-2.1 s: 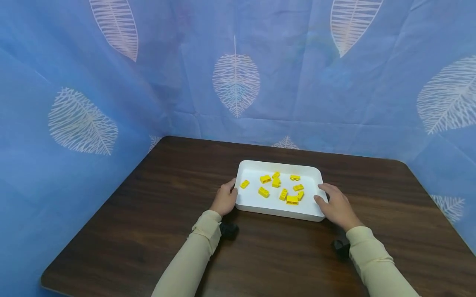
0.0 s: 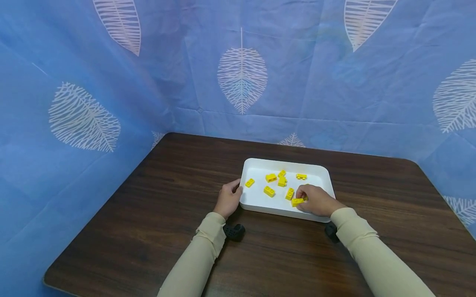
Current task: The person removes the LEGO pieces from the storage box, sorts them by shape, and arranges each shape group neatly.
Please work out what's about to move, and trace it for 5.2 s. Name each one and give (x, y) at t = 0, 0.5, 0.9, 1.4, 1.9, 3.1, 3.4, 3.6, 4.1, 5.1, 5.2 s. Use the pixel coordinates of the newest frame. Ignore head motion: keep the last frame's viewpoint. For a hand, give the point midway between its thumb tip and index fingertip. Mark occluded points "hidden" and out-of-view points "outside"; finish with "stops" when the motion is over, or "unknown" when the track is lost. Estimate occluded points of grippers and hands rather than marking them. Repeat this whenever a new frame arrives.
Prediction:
yellow LEGO brick: (297, 201) (290, 204) (273, 225) (267, 229) stops
yellow LEGO brick: (269, 191) (269, 191) (269, 191) (269, 191) (269, 191) (269, 191) (269, 191) (269, 191) (270, 192) (290, 216) (290, 222)
right hand: (303, 204) (297, 206) (279, 227) (274, 232) (274, 229) (280, 191) (277, 193) (276, 193) (278, 192) (297, 220) (297, 225)

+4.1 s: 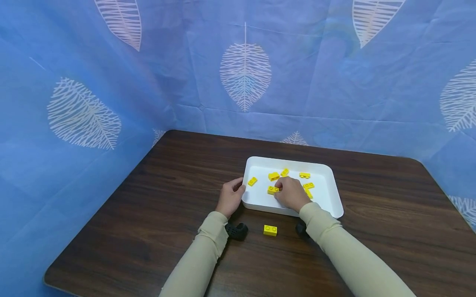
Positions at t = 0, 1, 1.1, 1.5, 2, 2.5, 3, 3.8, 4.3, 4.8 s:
yellow LEGO brick: (273, 191) (293, 215) (294, 222) (291, 232) stops
right hand: (281, 191) (300, 220) (301, 225) (300, 235) (299, 236) (303, 227) (312, 198) (302, 188) (297, 194) (299, 196)

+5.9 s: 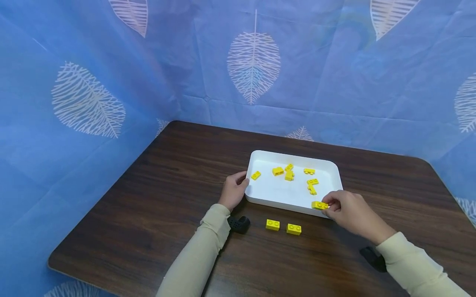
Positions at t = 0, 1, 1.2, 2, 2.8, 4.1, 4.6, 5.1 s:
yellow LEGO brick: (321, 205) (316, 234) stops
yellow LEGO brick: (289, 176) (289, 176) (289, 176) (289, 176) (289, 176) (289, 176) (284, 175) (278, 175)
right hand: (329, 210) (325, 237) (326, 237) (326, 217) (313, 185) (291, 178) (285, 173) (280, 178)

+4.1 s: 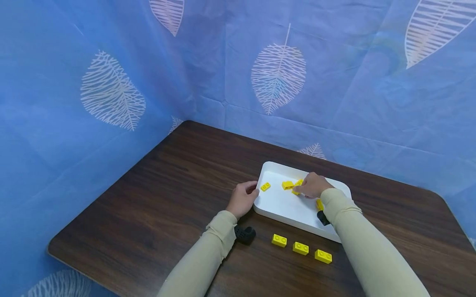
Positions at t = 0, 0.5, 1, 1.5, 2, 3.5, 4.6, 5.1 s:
yellow LEGO brick: (296, 191) (292, 190) (289, 188) (293, 190) (301, 194) (345, 259) (343, 264) (343, 264)
right hand: (303, 193) (297, 187) (292, 191) (298, 194) (307, 198) (357, 267) (360, 246) (341, 208)

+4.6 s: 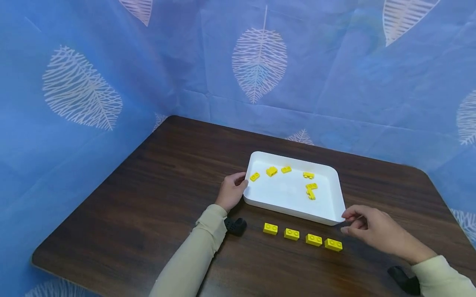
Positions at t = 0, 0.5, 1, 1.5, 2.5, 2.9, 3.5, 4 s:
yellow LEGO brick: (271, 172) (271, 172) (271, 172) (271, 172) (270, 170) (272, 167) (301, 179) (337, 194)
right hand: (346, 225) (327, 190) (300, 175) (282, 168) (274, 173) (277, 169) (303, 181) (340, 198)

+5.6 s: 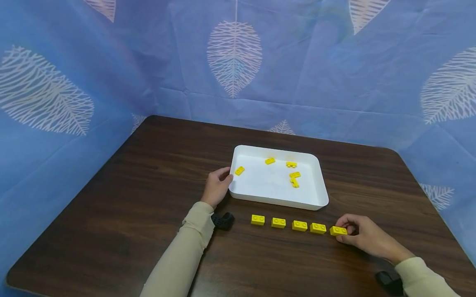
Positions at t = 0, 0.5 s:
right hand: (341, 234) (344, 202)

